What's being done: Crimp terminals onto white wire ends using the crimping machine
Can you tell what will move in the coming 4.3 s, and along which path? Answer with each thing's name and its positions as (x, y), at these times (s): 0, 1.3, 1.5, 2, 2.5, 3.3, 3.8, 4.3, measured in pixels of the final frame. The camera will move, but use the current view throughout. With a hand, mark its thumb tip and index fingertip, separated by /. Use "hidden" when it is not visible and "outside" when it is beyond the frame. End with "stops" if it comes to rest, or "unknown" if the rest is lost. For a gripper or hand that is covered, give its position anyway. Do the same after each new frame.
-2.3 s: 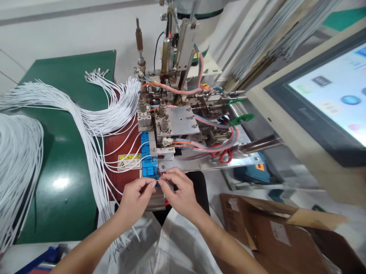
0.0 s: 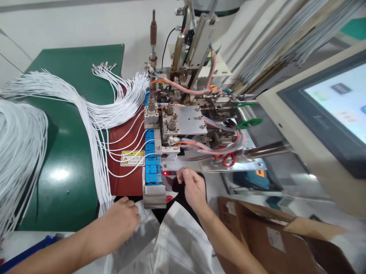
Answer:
white wire: hidden (158, 181) (157, 180) (156, 180) (155, 182) (154, 177) (152, 170) (152, 169)
left hand: (130, 218)/(133, 228) (163, 182)/(164, 182) (163, 181)/(162, 182) (161, 180)/(161, 181) (158, 183)/(161, 182) (159, 180)/(159, 171) (149, 172)/(155, 172) (147, 169)/(152, 172)
right hand: (186, 169)/(181, 182) (170, 179)/(168, 182) (168, 178)/(166, 181) (166, 177)/(165, 180) (167, 180)/(165, 183) (165, 176)/(163, 179) (167, 169)/(165, 173) (167, 167)/(166, 172)

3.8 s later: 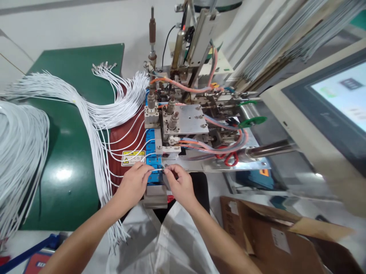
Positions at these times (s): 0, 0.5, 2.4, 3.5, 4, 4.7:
white wire: (152, 170) (152, 169) (147, 156) stops
right hand: (167, 169)/(165, 173) (167, 166)/(166, 172) (182, 172)/(178, 183) (171, 185)/(168, 187) (168, 183)/(166, 188) (166, 184)/(164, 187)

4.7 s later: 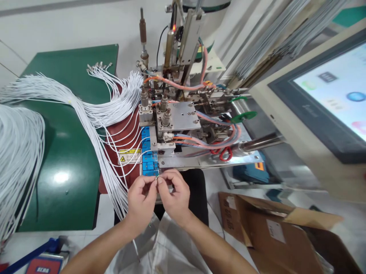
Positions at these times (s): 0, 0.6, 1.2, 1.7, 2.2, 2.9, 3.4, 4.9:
white wire: (150, 180) (150, 179) (150, 174) (149, 166) (149, 166) (142, 153) stops
white wire: hidden hidden hidden hidden hidden hidden (149, 200) (153, 178)
left hand: (155, 182)/(156, 181) (152, 180)/(154, 181) (154, 178)/(155, 171) (146, 167)/(151, 169) (144, 167)/(149, 168) (135, 179)/(146, 172) (144, 200)/(146, 198) (158, 178)/(160, 179)
right hand: (161, 179)/(160, 182) (160, 175)/(160, 183) (161, 174)/(160, 178) (163, 166)/(162, 170) (162, 163)/(162, 170) (175, 158)/(170, 168) (175, 172)/(167, 180) (165, 177)/(163, 179)

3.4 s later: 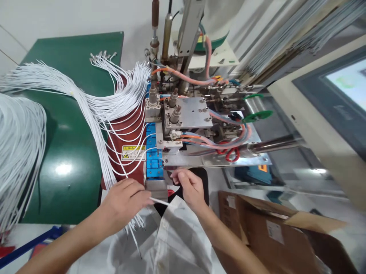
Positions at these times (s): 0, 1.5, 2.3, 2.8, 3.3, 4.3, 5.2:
white wire: (153, 199) (157, 177) (154, 175) (154, 175) (153, 166) (154, 165) (155, 171)
left hand: (148, 199)/(149, 197) (163, 177)/(164, 178) (158, 176)/(159, 177) (158, 176)/(160, 177) (149, 169)/(152, 169) (148, 167)/(154, 167) (156, 167)/(158, 168)
right hand: (182, 171)/(172, 179) (171, 176)/(169, 179) (167, 173)/(165, 180) (167, 173)/(165, 177) (168, 164)/(166, 168) (168, 164)/(167, 168) (167, 168)/(166, 172)

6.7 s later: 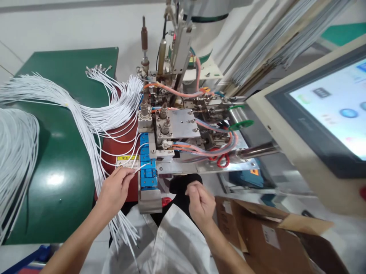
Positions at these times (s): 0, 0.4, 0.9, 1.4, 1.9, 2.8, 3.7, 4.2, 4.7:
white wire: (140, 167) (146, 183) (146, 182) (146, 185) (146, 186) (146, 174) (146, 178) (148, 180) (146, 174)
left hand: (132, 174)/(135, 173) (139, 186)/(145, 179) (149, 181)/(152, 180) (149, 185)/(152, 184) (150, 186)/(151, 174) (139, 175)/(145, 173) (151, 177)/(154, 179) (147, 180)/(150, 176) (140, 175)/(144, 174)
right hand: (190, 187)/(187, 197) (158, 180)/(155, 182) (157, 179)/(155, 184) (156, 180)/(155, 185) (156, 180)/(155, 185) (162, 173)/(159, 176) (156, 179)/(155, 183) (162, 174)/(160, 179) (162, 172)/(160, 176)

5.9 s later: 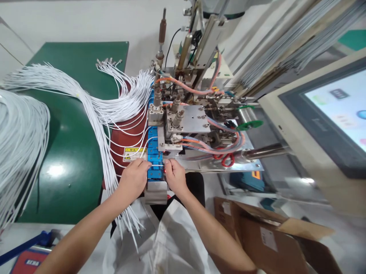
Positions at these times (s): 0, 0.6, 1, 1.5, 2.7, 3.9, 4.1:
white wire: (154, 165) (149, 154) stops
white wire: hidden hidden hidden hidden (164, 199) (156, 177) (157, 176)
left hand: (146, 167)/(152, 166) (142, 161)/(143, 154) (118, 180)/(120, 177) (109, 180)/(109, 174) (151, 205)/(155, 201) (156, 188)/(166, 177) (157, 185)/(164, 176)
right hand: (166, 160)/(167, 171) (220, 172)/(210, 180) (234, 187)/(222, 195) (229, 190)/(219, 199) (203, 179)/(197, 187) (169, 174)/(169, 183) (168, 173)/(169, 182)

